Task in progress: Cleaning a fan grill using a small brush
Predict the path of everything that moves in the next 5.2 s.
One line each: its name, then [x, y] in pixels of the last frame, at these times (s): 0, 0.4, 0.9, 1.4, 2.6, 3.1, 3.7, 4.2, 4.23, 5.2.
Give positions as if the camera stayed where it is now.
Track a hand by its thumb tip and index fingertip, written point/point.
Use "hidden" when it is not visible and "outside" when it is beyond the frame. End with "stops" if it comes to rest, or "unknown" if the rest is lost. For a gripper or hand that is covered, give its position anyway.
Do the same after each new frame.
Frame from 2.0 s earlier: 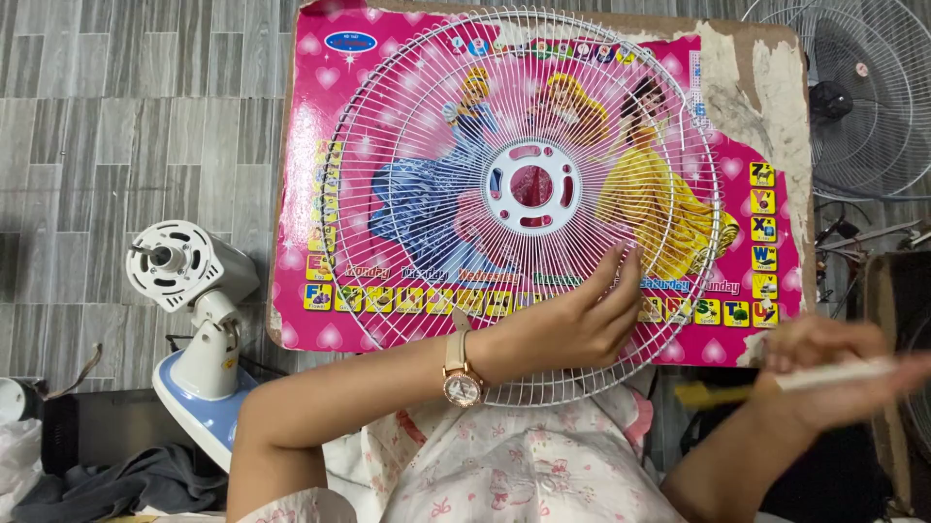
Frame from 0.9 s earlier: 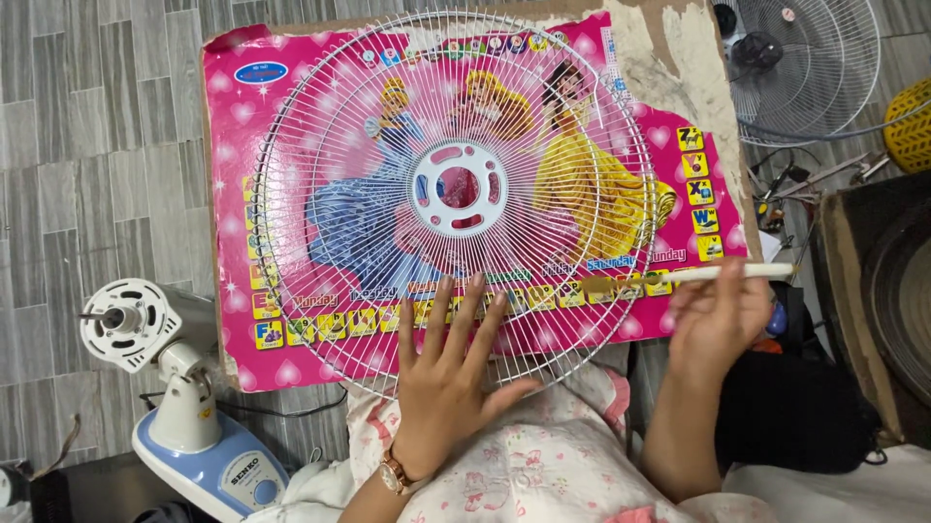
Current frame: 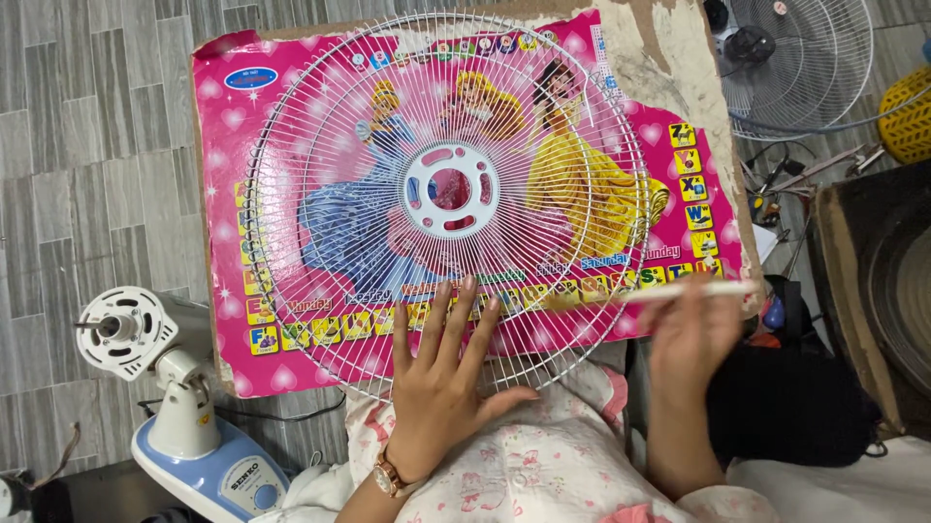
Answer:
small white-handled brush: [655, 293] [630, 314] [634, 303] [697, 249] [682, 276] [636, 312] [582, 333] [657, 280] [643, 289] [605, 317]
left hand: [546, 396]/[496, 298] [546, 389]/[496, 296] [548, 392]/[497, 299] [546, 393]/[497, 302] [540, 384]/[499, 302] [532, 371]/[511, 304] [453, 404]/[450, 339] [505, 396]/[457, 310] stops
right hand: [693, 286]/[690, 281] [661, 296]/[652, 291] [673, 279]/[662, 275] [738, 231]/[732, 233] [723, 256]/[719, 261] [670, 293]/[669, 295] [606, 326]/[610, 319] [700, 266]/[724, 271] [670, 283]/[698, 284] [634, 305]/[666, 296]

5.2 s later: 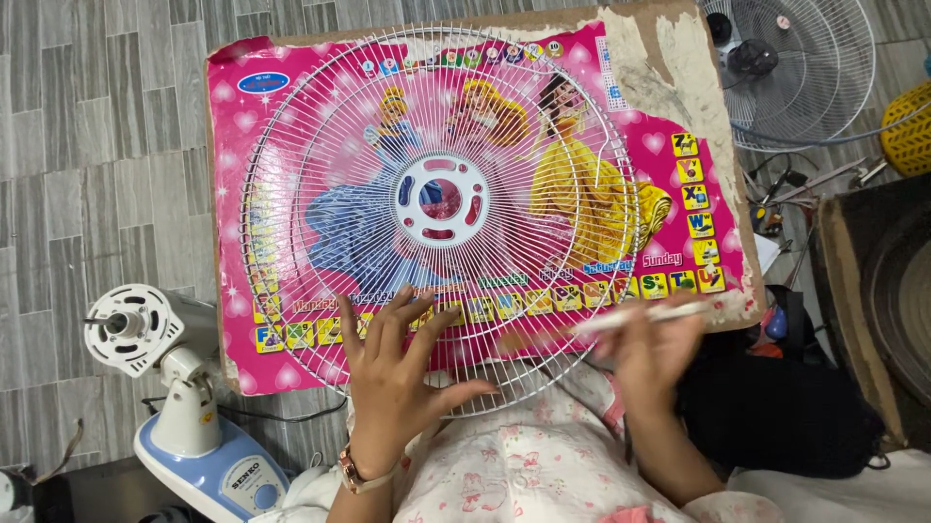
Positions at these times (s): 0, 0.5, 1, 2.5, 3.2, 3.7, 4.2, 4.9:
white wire fan grill: [441, 200] [436, 202] [436, 201] [438, 200] [445, 193] [474, 198] stops
small white-handled brush: [604, 323] [631, 295] [619, 304] [641, 315] [643, 316] [615, 332] [711, 298] [662, 314]
left hand: [505, 391]/[457, 309] [503, 393]/[454, 312] [498, 394]/[454, 312] [501, 394]/[455, 309] [493, 354]/[483, 288] [487, 365]/[491, 298] [530, 378]/[487, 297] [538, 390]/[490, 295]
right hand: [632, 310]/[663, 302] [673, 283]/[700, 286] [651, 289]/[681, 283] [672, 299]/[701, 291] [677, 297]/[702, 285] [644, 327]/[638, 322] [763, 294]/[743, 293] [692, 303]/[696, 305]

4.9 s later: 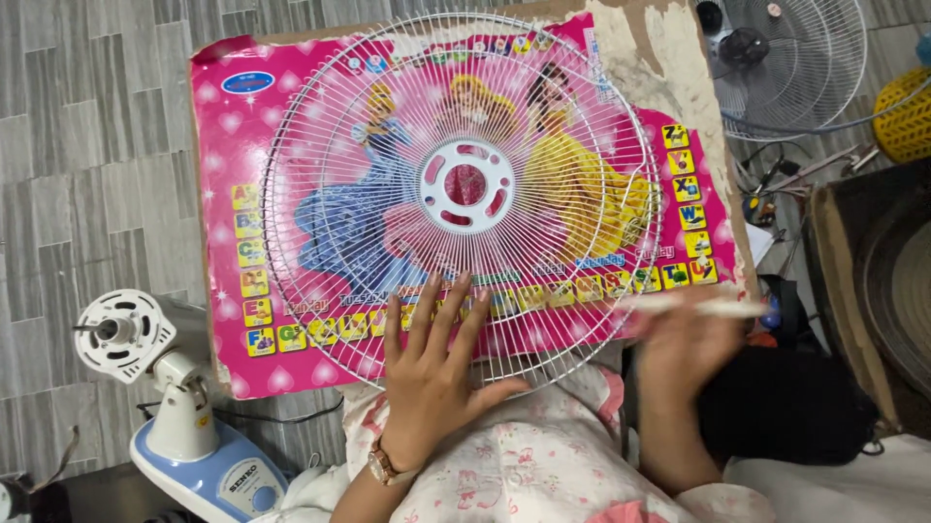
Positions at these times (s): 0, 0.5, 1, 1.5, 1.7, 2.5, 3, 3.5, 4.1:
white wire fan grill: [465, 186] [465, 184] [462, 185] [462, 182] [466, 187] [464, 190] [451, 205] stops
small white-handled brush: [662, 304] [670, 293] [678, 299] [645, 322] [730, 284] [630, 319] [704, 287] [602, 321] [626, 320]
left hand: [539, 383]/[488, 289] [538, 387]/[484, 290] [513, 363]/[488, 287] [508, 359]/[486, 284] [511, 365]/[490, 288] [510, 367]/[490, 291] [455, 389]/[463, 318] [500, 379]/[490, 329] [491, 367]/[481, 328]
right hand: [691, 293]/[695, 294] [714, 280]/[707, 283] [714, 283]/[713, 279] [684, 302]/[672, 302] [777, 267]/[764, 272] [656, 307]/[695, 302] [745, 274]/[759, 273] [655, 325]/[649, 319] [691, 308]/[672, 313]

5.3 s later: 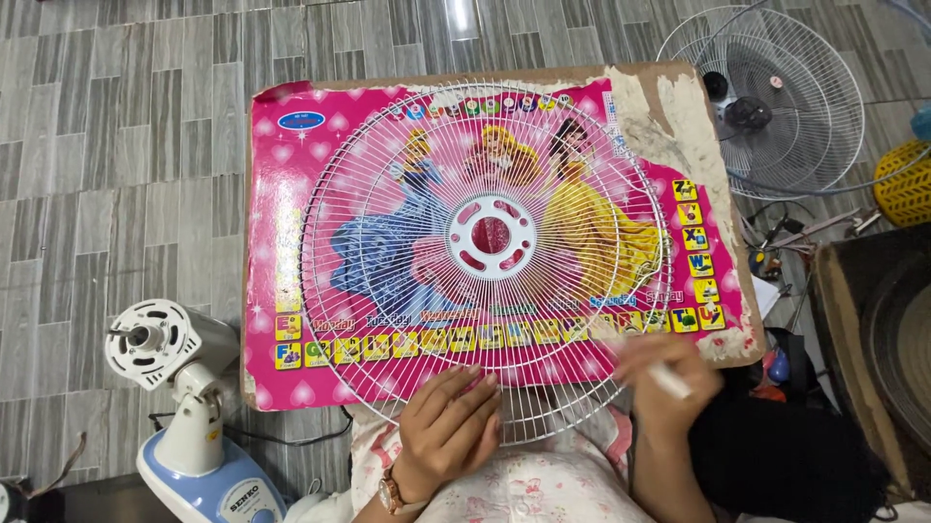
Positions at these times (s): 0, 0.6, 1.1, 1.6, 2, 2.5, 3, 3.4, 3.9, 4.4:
small white-handled brush: [644, 362] [729, 316] [706, 326] [638, 360] [693, 332] [662, 357] [670, 358] [665, 348] [681, 335] [669, 322]
left hand: [501, 408]/[500, 395] [503, 408]/[500, 394] [504, 410]/[502, 397] [501, 405]/[498, 393] [500, 408]/[498, 392] [499, 404]/[497, 392] [497, 405]/[496, 394] [496, 405]/[494, 394] [501, 415]/[489, 399] [414, 370]/[420, 347]
right hand: [635, 352]/[643, 361] [743, 321]/[749, 318] [728, 313]/[741, 313] [658, 349]/[673, 335] [719, 324]/[754, 316] [681, 346]/[713, 335] [685, 348]/[718, 335] [686, 332]/[711, 320] [697, 322]/[731, 320] [690, 311]/[726, 314]

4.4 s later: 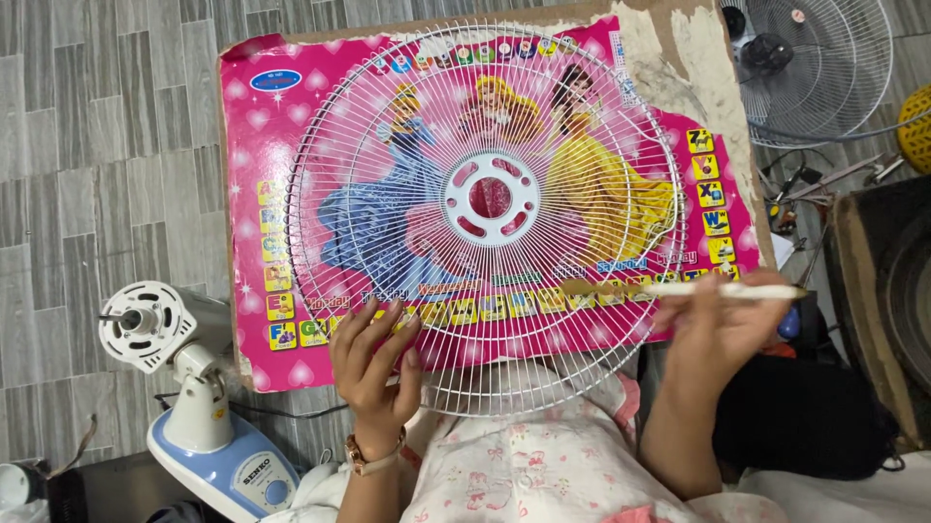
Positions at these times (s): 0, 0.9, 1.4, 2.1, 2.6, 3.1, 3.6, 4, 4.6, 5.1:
small white-handled brush: [684, 289] [700, 281] [689, 292] [721, 257] [582, 329] [645, 291] [551, 347] [621, 333] [780, 290] [642, 334]
left hand: [413, 346]/[418, 322] [410, 347]/[416, 323] [412, 345]/[416, 322] [413, 343]/[419, 319] [449, 347]/[449, 330] [504, 366]/[504, 339] [501, 363]/[500, 340] [500, 367]/[502, 347] [497, 372]/[499, 355] [494, 376]/[494, 360]
right hand: [707, 277]/[746, 280] [729, 269]/[769, 274] [692, 281]/[736, 286] [750, 248]/[790, 260] [605, 326]/[641, 328] [646, 310]/[662, 338] [584, 342]/[599, 366] [603, 334]/[621, 350] [831, 289]/[803, 287] [687, 314]/[675, 322]

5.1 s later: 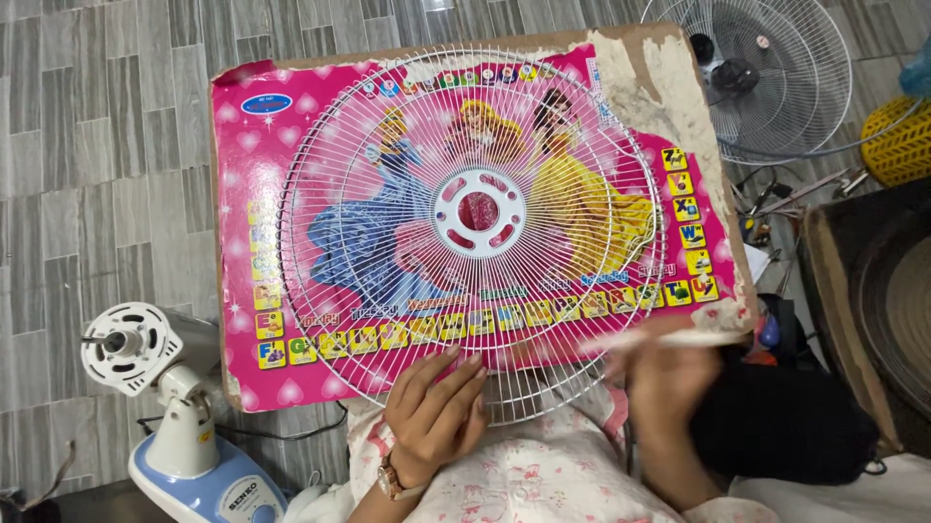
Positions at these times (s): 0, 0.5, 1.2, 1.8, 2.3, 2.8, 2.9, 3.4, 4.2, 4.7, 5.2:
white wire fan grill: [479, 212] [480, 212] [506, 201] [504, 205] [501, 203] [487, 199] [488, 200] [490, 197] [489, 196] [488, 198] [489, 179]
small white-handled brush: [626, 341] [649, 345] [710, 302] [691, 313] [674, 308] [620, 352] [692, 313] [671, 334] [649, 342] [711, 302] [773, 310]
left hand: [484, 387]/[484, 372] [481, 397]/[471, 367] [533, 407]/[479, 332] [505, 386]/[476, 334] [486, 376]/[469, 333] [551, 403]/[504, 330] [551, 405]/[505, 333] [555, 408]/[506, 332] [553, 407]/[505, 332] [548, 395]/[505, 332] [517, 389]/[520, 315]
right hand: [667, 321]/[656, 329] [674, 339]/[667, 338] [744, 302]/[727, 306] [713, 310]/[702, 313] [711, 306]/[717, 306] [655, 333]/[650, 332] [720, 301]/[717, 306] [691, 325]/[688, 330] [682, 322]/[678, 323] [731, 290]/[730, 288] [821, 304]/[808, 307]

